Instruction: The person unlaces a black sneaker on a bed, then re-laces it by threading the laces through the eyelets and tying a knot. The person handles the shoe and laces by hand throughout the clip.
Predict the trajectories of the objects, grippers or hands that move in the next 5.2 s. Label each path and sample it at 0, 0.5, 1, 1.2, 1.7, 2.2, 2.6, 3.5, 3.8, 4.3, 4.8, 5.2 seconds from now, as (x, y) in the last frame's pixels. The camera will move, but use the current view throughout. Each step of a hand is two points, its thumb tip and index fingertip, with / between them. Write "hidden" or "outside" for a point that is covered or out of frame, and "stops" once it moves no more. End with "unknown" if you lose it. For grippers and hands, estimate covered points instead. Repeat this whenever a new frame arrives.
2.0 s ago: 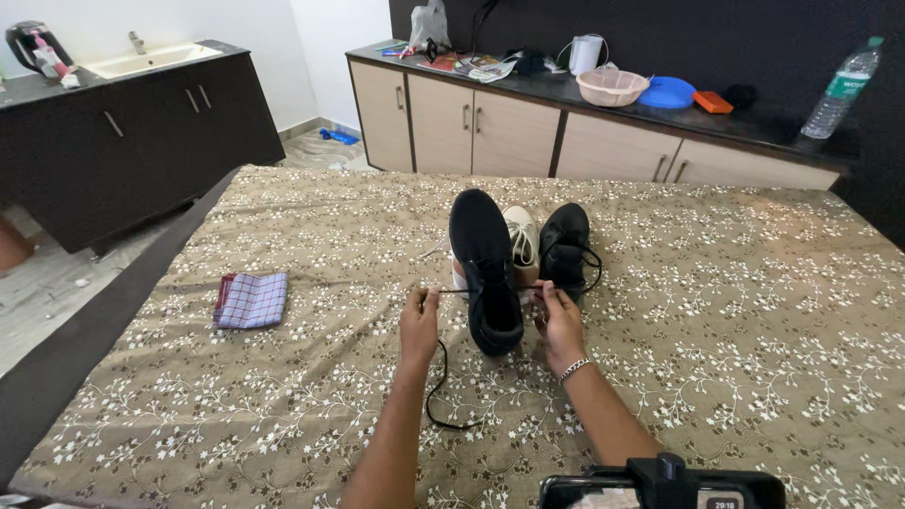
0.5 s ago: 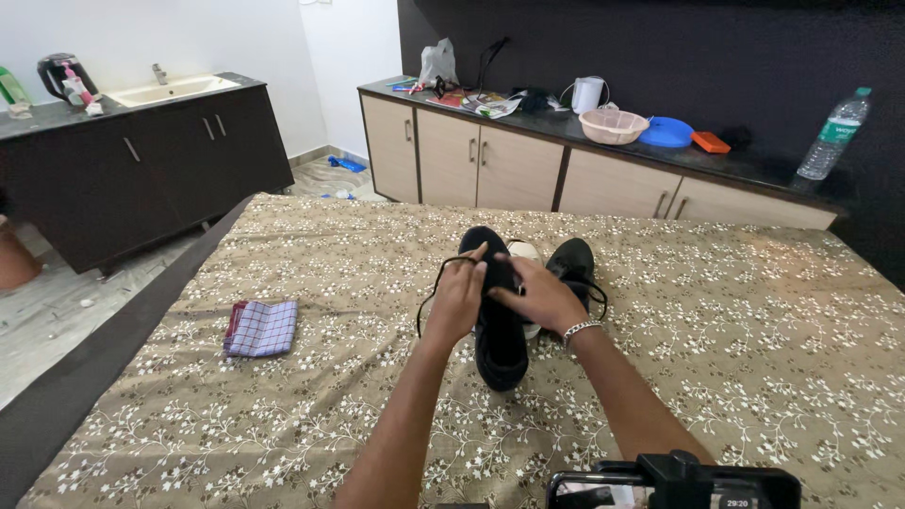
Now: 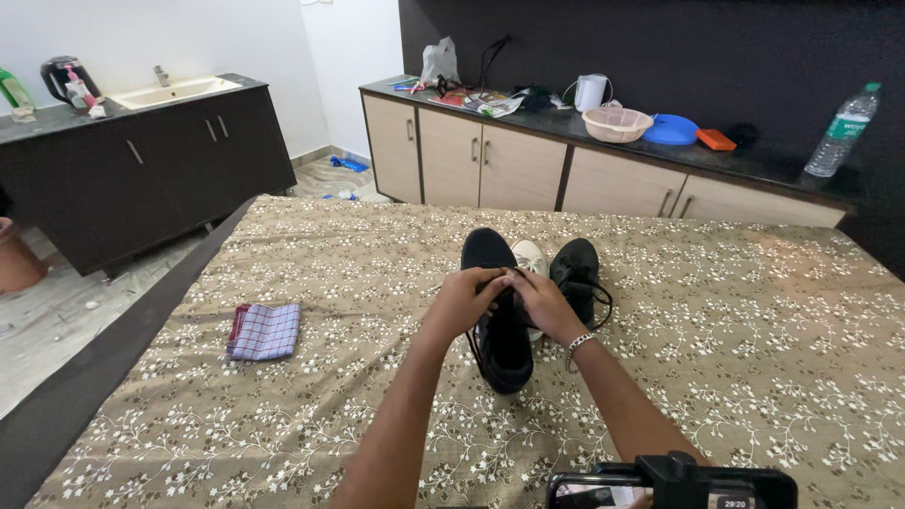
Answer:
left hand: (504, 282)/(504, 278) (511, 303)/(503, 287) (528, 307)/(528, 296) (531, 301)/(527, 297) (501, 283)/(501, 270) (420, 278)/(422, 273) (363, 329)/(344, 329) (492, 325)/(483, 325) (488, 325)/(478, 329) (475, 306)/(484, 313) (495, 301)/(501, 297) (499, 312)/(502, 302)
right hand: (516, 278)/(506, 285) (519, 279)/(513, 291) (531, 270)/(519, 282) (530, 274)/(518, 283) (555, 265)/(541, 276) (625, 264)/(605, 270) (622, 292)/(612, 311) (522, 341)/(534, 335) (529, 343)/(535, 339) (543, 312)/(526, 313) (525, 291)/(511, 301) (525, 293)/(505, 289)

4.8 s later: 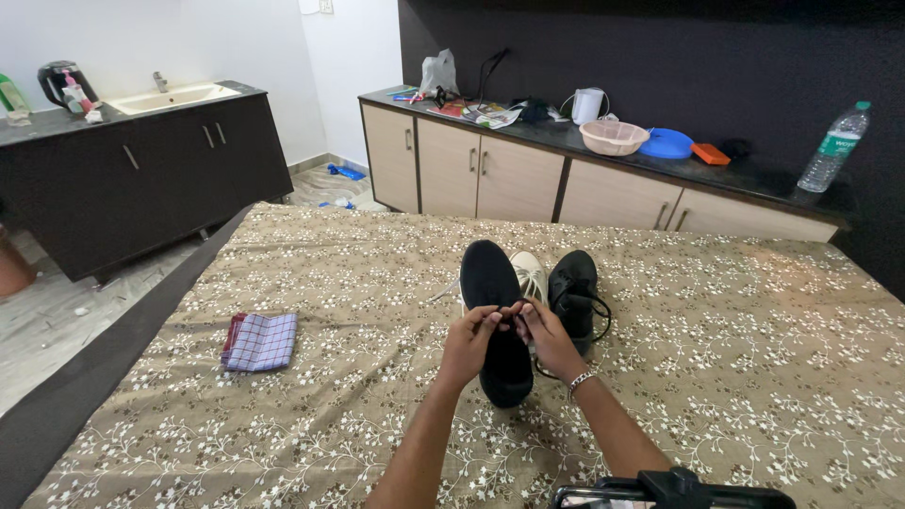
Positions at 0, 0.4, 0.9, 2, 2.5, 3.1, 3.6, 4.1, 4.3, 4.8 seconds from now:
left hand: (496, 315)/(502, 311) (500, 326)/(503, 316) (500, 330)/(501, 320) (510, 343)/(508, 328) (494, 320)/(488, 307) (490, 323)/(492, 317) (466, 327)/(467, 318) (465, 331)/(461, 320) (448, 330)/(432, 306) (327, 364)/(368, 321)
right hand: (526, 305)/(512, 315) (526, 307)/(506, 302) (520, 317)/(502, 295) (518, 321)/(511, 318) (517, 330)/(510, 324) (515, 332)/(513, 327) (536, 338)/(536, 338) (552, 345)/(554, 344) (590, 334)/(578, 323) (721, 351)/(685, 325)

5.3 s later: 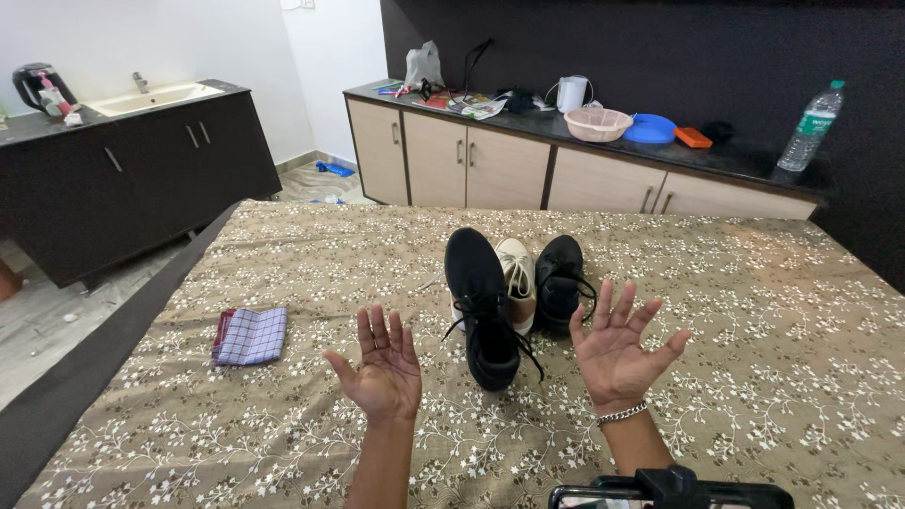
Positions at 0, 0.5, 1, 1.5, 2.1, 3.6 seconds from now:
black lace-up sneaker: (482, 307) (482, 307) (482, 307) (483, 299) (623, 251) (623, 296)
left hand: (321, 353)/(364, 311) (339, 355)/(372, 317) (495, 394)/(474, 329) (482, 377)/(487, 357) (483, 345)/(465, 320) (404, 328)/(388, 317)
right hand: (691, 332)/(660, 304) (686, 342)/(651, 317) (552, 345)/(544, 325) (510, 385)/(515, 348) (605, 311)/(640, 296) (598, 336)/(621, 324)

